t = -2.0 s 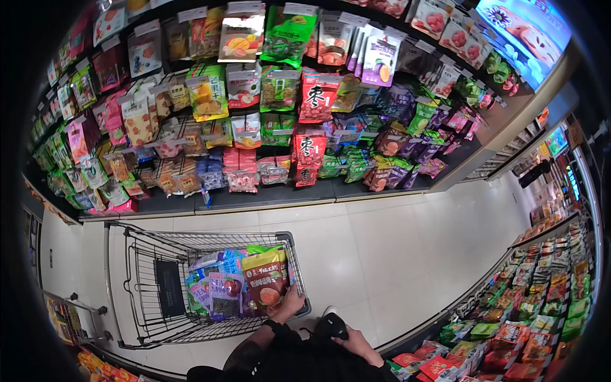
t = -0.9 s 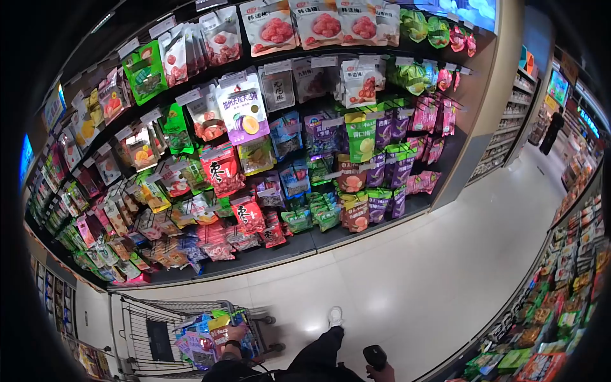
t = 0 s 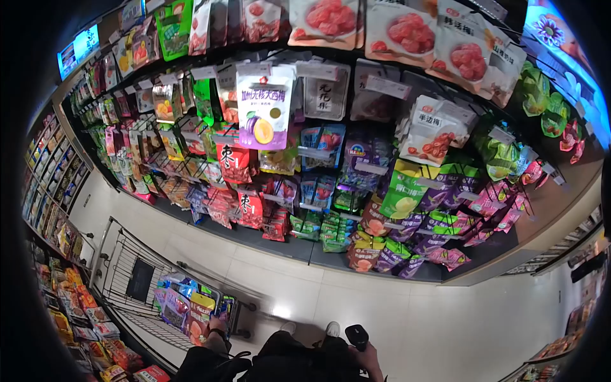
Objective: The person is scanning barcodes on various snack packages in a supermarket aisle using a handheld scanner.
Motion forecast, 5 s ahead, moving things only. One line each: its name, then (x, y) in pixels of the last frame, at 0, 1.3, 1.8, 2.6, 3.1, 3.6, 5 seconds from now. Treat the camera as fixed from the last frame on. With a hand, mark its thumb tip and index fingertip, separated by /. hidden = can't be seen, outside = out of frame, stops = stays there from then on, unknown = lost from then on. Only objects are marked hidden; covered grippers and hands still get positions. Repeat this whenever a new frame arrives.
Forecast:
wire shopping cart: (164, 291) (186, 294) (173, 286) stops
black handheld barcode scanner: (357, 336) (372, 317) (325, 313) (309, 311) (319, 256) (317, 245) (396, 260)
purple checkered plum pouch: (175, 308) (175, 308) (212, 316) (205, 316) (189, 260) (201, 237) (151, 267)
left hand: (223, 316)/(214, 314) (259, 314)/(256, 306) (207, 291)/(199, 290) (196, 310)/(193, 306) (154, 249)/(150, 244) (193, 179)/(202, 170) (101, 210)/(123, 195)
right hand: (350, 347)/(358, 344) (369, 329)/(374, 326) (323, 325)/(331, 321) (305, 321)/(316, 312) (315, 271)/(320, 266) (317, 273)/(305, 252) (385, 288)/(381, 276)

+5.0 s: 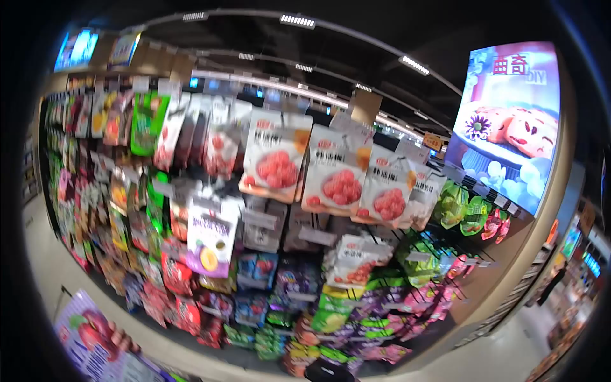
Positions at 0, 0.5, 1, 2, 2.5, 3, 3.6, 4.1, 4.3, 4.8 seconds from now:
black handheld barcode scanner: (327, 371) (321, 380) (316, 381) outside (248, 372) (278, 348) (258, 350) (231, 338) (227, 332) (229, 319)
purple checkered plum pouch: (100, 349) outside (157, 370) (148, 366) (189, 371) (240, 365) (226, 363) (204, 338) (202, 332) (204, 316)
left hand: (99, 322)/(117, 317) (106, 334)/(125, 332) (123, 325)/(145, 327) (144, 334)/(151, 333) (168, 341)/(167, 334) (211, 366)/(210, 365) (219, 358)/(218, 359) (203, 334)/(203, 334) (202, 328)/(202, 329) (206, 315)/(205, 314)
right hand: outside outside outside outside outside (268, 359)/(267, 352) (245, 358)/(249, 355) (222, 341)/(226, 340) (219, 335)/(224, 334) (224, 319)/(227, 319)

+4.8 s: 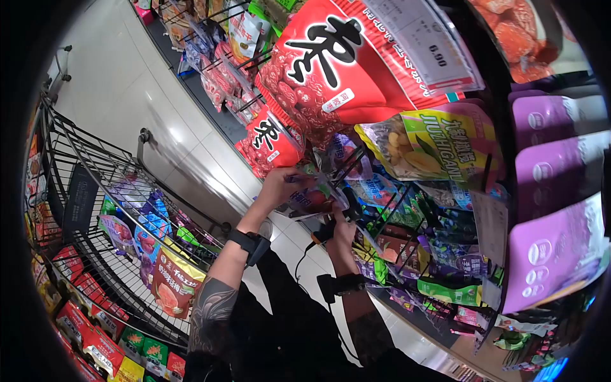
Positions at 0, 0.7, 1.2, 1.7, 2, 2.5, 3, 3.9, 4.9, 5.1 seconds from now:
black handheld barcode scanner: (344, 208) (351, 205) (351, 202) (352, 200) (354, 200) (337, 218) (329, 248) (259, 287) (168, 313) (171, 318)
purple checkered plum pouch: (307, 199) (312, 194) (312, 193) (312, 190) (315, 189) (333, 172) (345, 166) (338, 161) stops
purple checkered plum pouch: (118, 235) (118, 235) (118, 235) (118, 235) (118, 235) (118, 235) (118, 235) (120, 235) (115, 298) (102, 293)
left hand: (310, 184)/(309, 178) (315, 178)/(315, 173) (316, 175)/(315, 170) (315, 172)/(313, 168) (320, 172)/(316, 168) (333, 162)/(316, 152) (352, 166)/(318, 149) (124, 240)/(115, 231) (85, 327)/(81, 323) (83, 338)/(78, 332)
right hand: (336, 204)/(339, 203) (341, 206)/(348, 201) (345, 198)/(346, 200) (345, 195)/(349, 196) (347, 195)/(349, 196) (329, 215)/(328, 220) (318, 256)/(320, 255) (248, 298)/(253, 295) (175, 334)/(173, 320) (181, 338)/(175, 321)

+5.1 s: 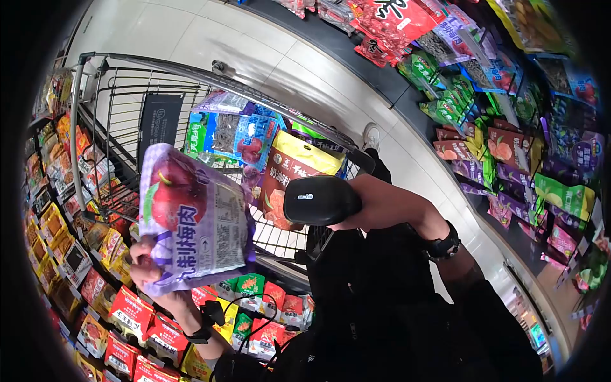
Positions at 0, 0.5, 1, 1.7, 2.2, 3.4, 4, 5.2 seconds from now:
black handheld barcode scanner: (321, 202) (335, 210) (498, 179) (486, 108) (480, 96) (491, 78) (478, 101) hidden
purple checkered plum pouch: (196, 220) (191, 209) (418, 131) (444, 92) (441, 76) (443, 50) (454, 41) (456, 38)
left hand: (163, 278)/(155, 273) (170, 267)/(126, 257) (403, 167)/(426, 150) (446, 67)/(401, 30) (438, 52)/(432, 53) (460, 36)/(440, 18) (483, 58)/(465, 26) (488, 55)/(467, 19)
right hand: (337, 227)/(324, 206) (355, 247)/(339, 223) (444, 206)/(464, 164) (466, 111)/(473, 107) (468, 93)/(472, 92) (480, 68)/(480, 69) (466, 99)/(469, 102) (442, 119)/(441, 120)

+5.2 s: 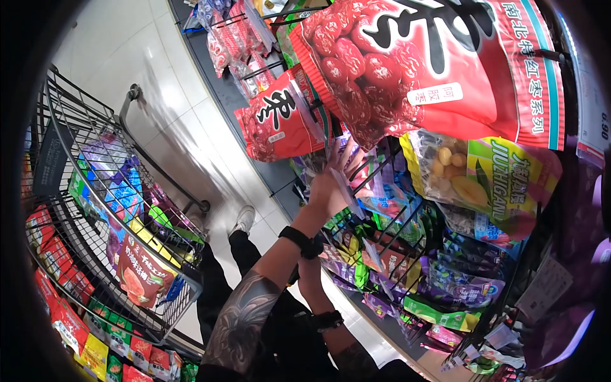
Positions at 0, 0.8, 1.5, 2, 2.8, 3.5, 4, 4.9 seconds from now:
black handheld barcode scanner: hidden (255, 301) (193, 314) (179, 321) (177, 340) (274, 308) (327, 282) (343, 234)
purple checkered plum pouch: (103, 153) (103, 153) (107, 154) (45, 207) (83, 254) (256, 341) (272, 276) (316, 199)
left hand: (371, 194)/(364, 147) (169, 304)/(176, 298) (115, 161)/(114, 162) (57, 253)/(57, 238) (79, 294)/(79, 270) (251, 348)/(204, 287) (268, 288)/(233, 244) (324, 173)/(311, 175)
right hand: (294, 249)/(296, 246) (238, 312)/(241, 303) (185, 334)/(189, 325) (174, 343)/(173, 330) (172, 366)/(176, 350) (270, 322)/(268, 299) (308, 278)/(309, 262) (336, 219)/(337, 216)

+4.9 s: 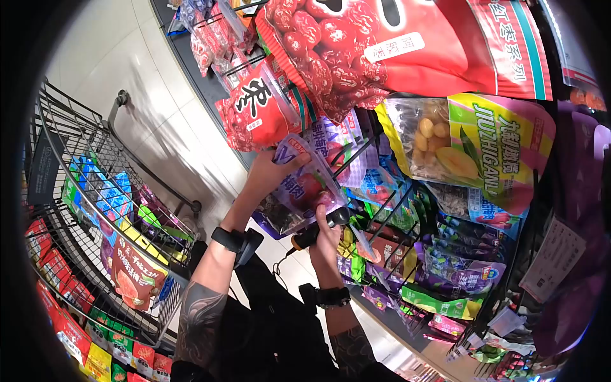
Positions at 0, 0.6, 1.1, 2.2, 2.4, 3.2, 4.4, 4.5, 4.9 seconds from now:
black handheld barcode scanner: (330, 222) (338, 218) (333, 215) (350, 207) (327, 222) (196, 298) outside outside outside
purple checkered plum pouch: (298, 186) (303, 180) (296, 178) (311, 161) (326, 151) (313, 159) stops
blue plum pouch: (94, 205) (94, 205) (94, 205) (94, 205) (94, 205) (86, 208) (86, 314) (107, 337) outside
left hand: (305, 159)/(293, 162) (312, 155)/(300, 156) (318, 155)/(292, 157) (330, 174)/(319, 141) (329, 168)/(328, 140) (92, 241)/(88, 231) outside/(104, 376) outside outside
right hand: (321, 207)/(323, 204) (326, 205)/(329, 200) (327, 202)/(326, 199) (339, 193)/(341, 196) (318, 219)/(317, 216) (186, 312)/(190, 311) outside/(161, 380) outside outside

